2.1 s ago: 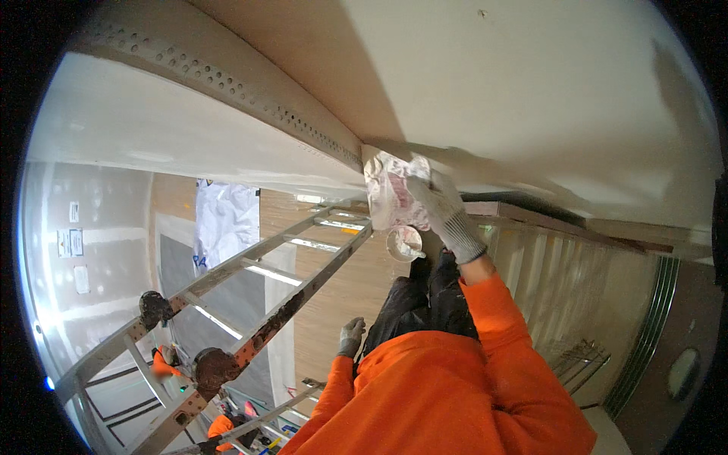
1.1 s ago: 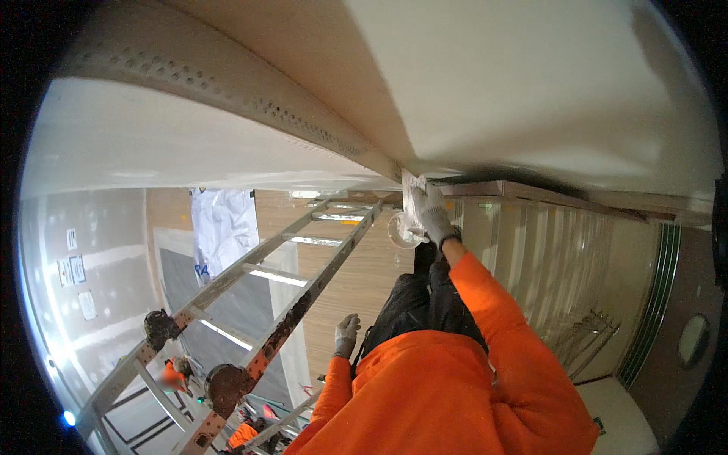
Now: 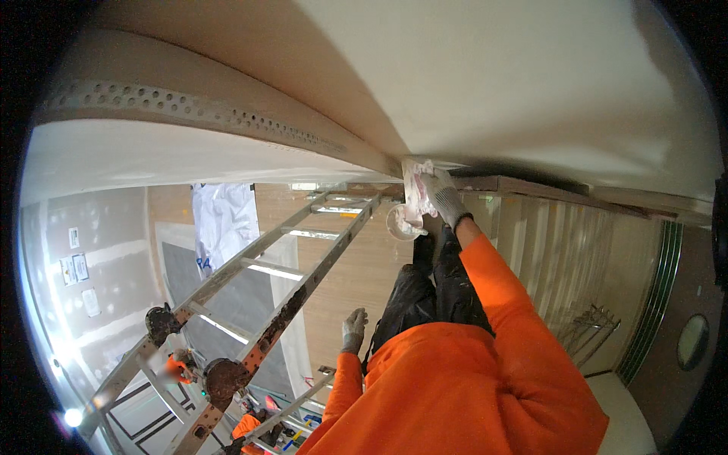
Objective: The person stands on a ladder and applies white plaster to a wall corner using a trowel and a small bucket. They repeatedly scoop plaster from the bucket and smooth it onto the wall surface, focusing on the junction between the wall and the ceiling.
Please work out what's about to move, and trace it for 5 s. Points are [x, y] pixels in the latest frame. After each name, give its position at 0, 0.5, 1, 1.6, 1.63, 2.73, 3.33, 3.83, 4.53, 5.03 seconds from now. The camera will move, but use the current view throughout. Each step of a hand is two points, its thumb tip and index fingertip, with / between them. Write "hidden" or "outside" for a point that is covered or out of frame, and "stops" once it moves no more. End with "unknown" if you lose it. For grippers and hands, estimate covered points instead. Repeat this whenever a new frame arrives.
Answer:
plaster-covered red scraper: [416, 188] [383, 180] [414, 186] [403, 193] [402, 194] [394, 174] [390, 185] [397, 187] [398, 182] [403, 180]
left hand: [361, 310]/[364, 309] [366, 322]/[370, 320] [364, 309]/[366, 306] [375, 331]/[378, 328] [375, 329]/[378, 326] [355, 322]/[357, 321] [344, 331]/[346, 330] [340, 327]/[341, 324] stops
right hand: [420, 176]/[422, 181] [378, 154]/[389, 157] [413, 174]/[419, 178] [402, 173]/[407, 177] [402, 173]/[407, 177] [398, 193]/[401, 177] [398, 202]/[397, 186] [399, 175]/[405, 173] [401, 166]/[405, 169] [404, 168]/[408, 168]

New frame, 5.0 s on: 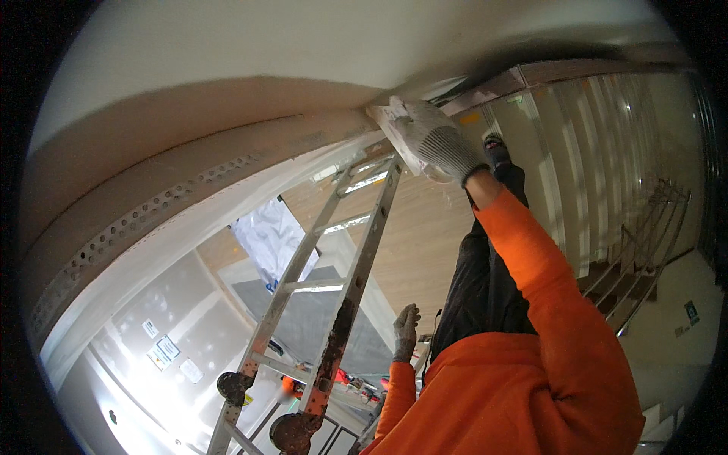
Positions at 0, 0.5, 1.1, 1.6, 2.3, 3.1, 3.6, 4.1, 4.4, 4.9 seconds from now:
plaster-covered red scraper: [397, 134] [374, 139] [393, 135] [321, 132] [391, 133] [430, 119] [409, 130] [321, 145] [436, 138] [422, 125]
left hand: [413, 309]/[415, 305] [420, 311]/[422, 307] [419, 315]/[421, 310] [416, 298]/[419, 292] [421, 316]/[423, 313] [469, 285]/[465, 276] [475, 285]/[472, 276] [472, 281]/[470, 274] [473, 278]/[469, 270] [477, 282]/[474, 275]
right hand: [386, 119]/[397, 115] [362, 145]/[364, 114] [373, 119]/[390, 115] [317, 128]/[312, 84] [376, 126]/[383, 113] [421, 108]/[424, 102] [401, 113]/[408, 115] [368, 150]/[353, 138] [444, 145]/[442, 129] [421, 140]/[426, 125]

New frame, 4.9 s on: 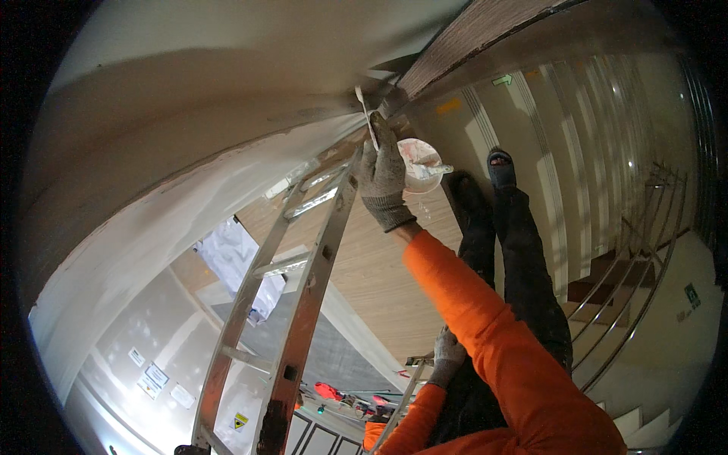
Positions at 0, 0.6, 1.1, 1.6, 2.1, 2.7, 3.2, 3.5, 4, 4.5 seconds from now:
plaster-covered red scraper: [367, 118] [352, 122] [386, 143] [375, 139] [388, 128] [379, 129] [367, 115] [371, 116] [352, 121] [369, 103]
right hand: [368, 143]/[375, 118] [342, 152]/[356, 120] [390, 139]/[394, 129] [377, 121]/[382, 112] [381, 124]/[383, 104] [383, 113]/[389, 108] [362, 114]/[371, 109] [361, 112]/[368, 98] [349, 110]/[361, 96] [371, 107]/[377, 97]

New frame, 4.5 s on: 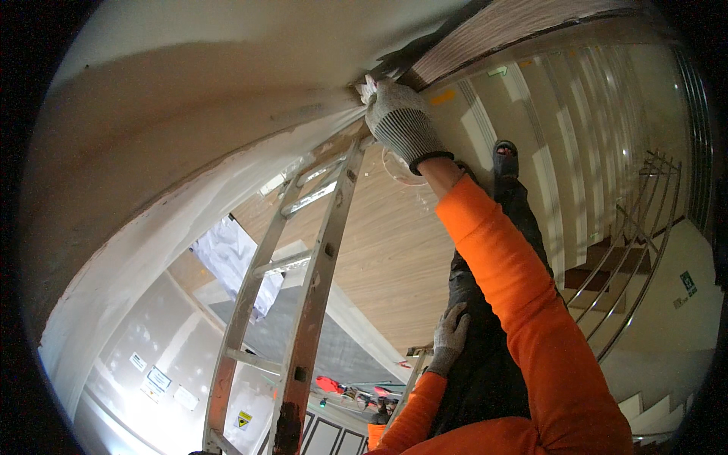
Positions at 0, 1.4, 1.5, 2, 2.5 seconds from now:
plaster-covered red scraper: [370, 97] [337, 120] [346, 127] [392, 98] [364, 117]
right hand: [372, 101]/[377, 91] [339, 132]/[343, 112] [357, 143]/[356, 118] [386, 99]/[393, 86] [369, 103]/[370, 96]

